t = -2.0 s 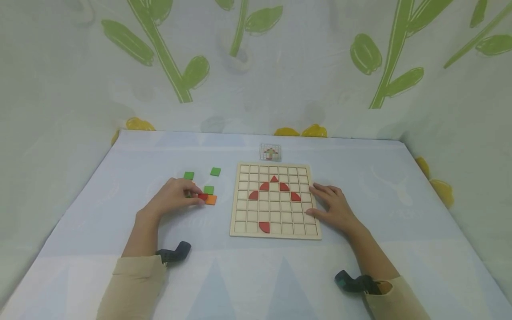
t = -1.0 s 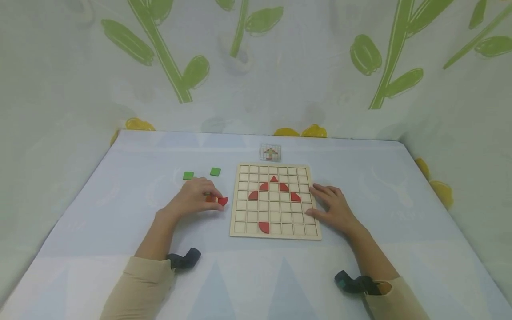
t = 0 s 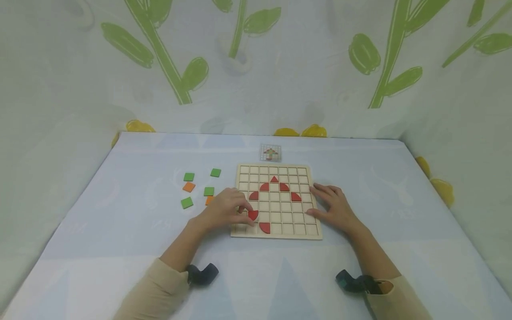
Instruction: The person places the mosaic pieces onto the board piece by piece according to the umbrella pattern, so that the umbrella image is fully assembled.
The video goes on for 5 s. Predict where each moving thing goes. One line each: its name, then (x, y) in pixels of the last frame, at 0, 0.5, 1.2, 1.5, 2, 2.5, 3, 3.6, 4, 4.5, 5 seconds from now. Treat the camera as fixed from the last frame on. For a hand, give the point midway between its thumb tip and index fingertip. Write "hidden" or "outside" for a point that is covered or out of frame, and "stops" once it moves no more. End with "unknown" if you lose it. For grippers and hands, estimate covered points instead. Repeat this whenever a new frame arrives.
red quarter-circle tile: (253, 214) (270, 221) (277, 226) stops
left hand: (251, 221) (269, 228) (276, 232) (275, 231) (275, 229) (274, 229) (271, 228) (261, 226) (252, 223) (240, 217) (228, 210)

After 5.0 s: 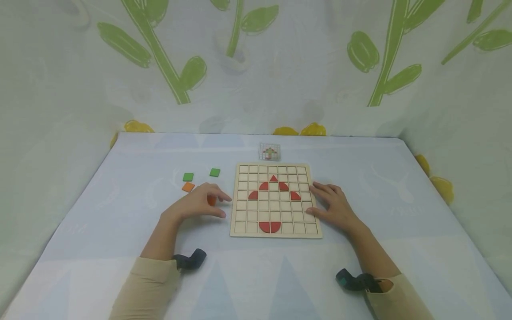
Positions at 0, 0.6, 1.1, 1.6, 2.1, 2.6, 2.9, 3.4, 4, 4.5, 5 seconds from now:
orange square tile: (211, 201) (211, 201) (211, 200) (212, 202) (222, 198) (230, 196) (238, 195) (246, 195) (261, 194) (269, 195) (273, 195)
left hand: (227, 210) (212, 202) (208, 202) (210, 203) (220, 201) (229, 198) (236, 197) (245, 198) (260, 197) (269, 197) (273, 196)

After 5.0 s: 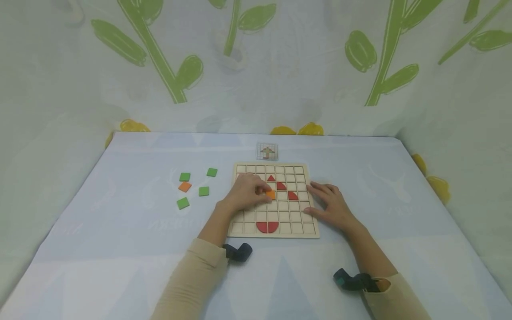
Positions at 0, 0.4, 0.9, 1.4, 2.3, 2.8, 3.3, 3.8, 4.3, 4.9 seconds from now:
left hand: (270, 196) (272, 197) (270, 196) (265, 195) (238, 193) (223, 190) (211, 189) (196, 187) (185, 187) (181, 186)

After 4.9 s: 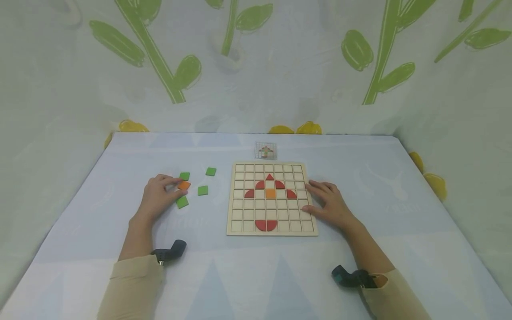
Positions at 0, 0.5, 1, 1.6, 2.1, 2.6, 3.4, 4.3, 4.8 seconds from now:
orange square tile: (184, 186) (187, 186) (190, 185) (198, 184) (205, 184) (215, 187) (233, 193) (257, 202) (267, 210)
left hand: (180, 186) (182, 189) (183, 186) (195, 186) (201, 187) (211, 189) (229, 195) (255, 205) (265, 212)

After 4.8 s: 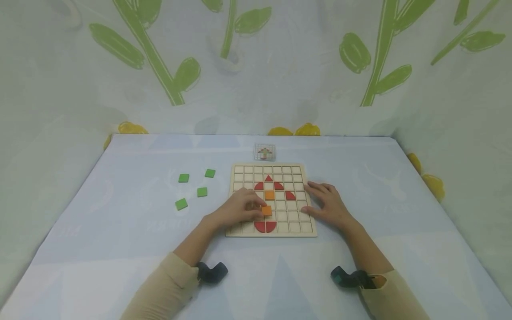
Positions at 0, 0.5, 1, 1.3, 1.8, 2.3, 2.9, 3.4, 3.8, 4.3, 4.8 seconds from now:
left hand: (264, 213) (266, 216) (268, 217) (267, 216) (262, 212) (251, 207) (235, 204) (216, 201) (200, 204) (181, 205) (176, 205)

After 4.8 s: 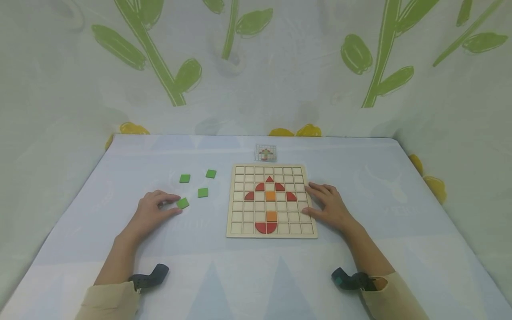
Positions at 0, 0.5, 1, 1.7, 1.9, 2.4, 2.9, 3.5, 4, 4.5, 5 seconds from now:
green square tile: (182, 204) (190, 203) (206, 200) (225, 194) (231, 192) (247, 190) (259, 189) (267, 188) stops
left hand: (177, 205) (186, 206) (202, 203) (221, 197) (227, 196) (244, 192) (256, 192) (264, 189) stops

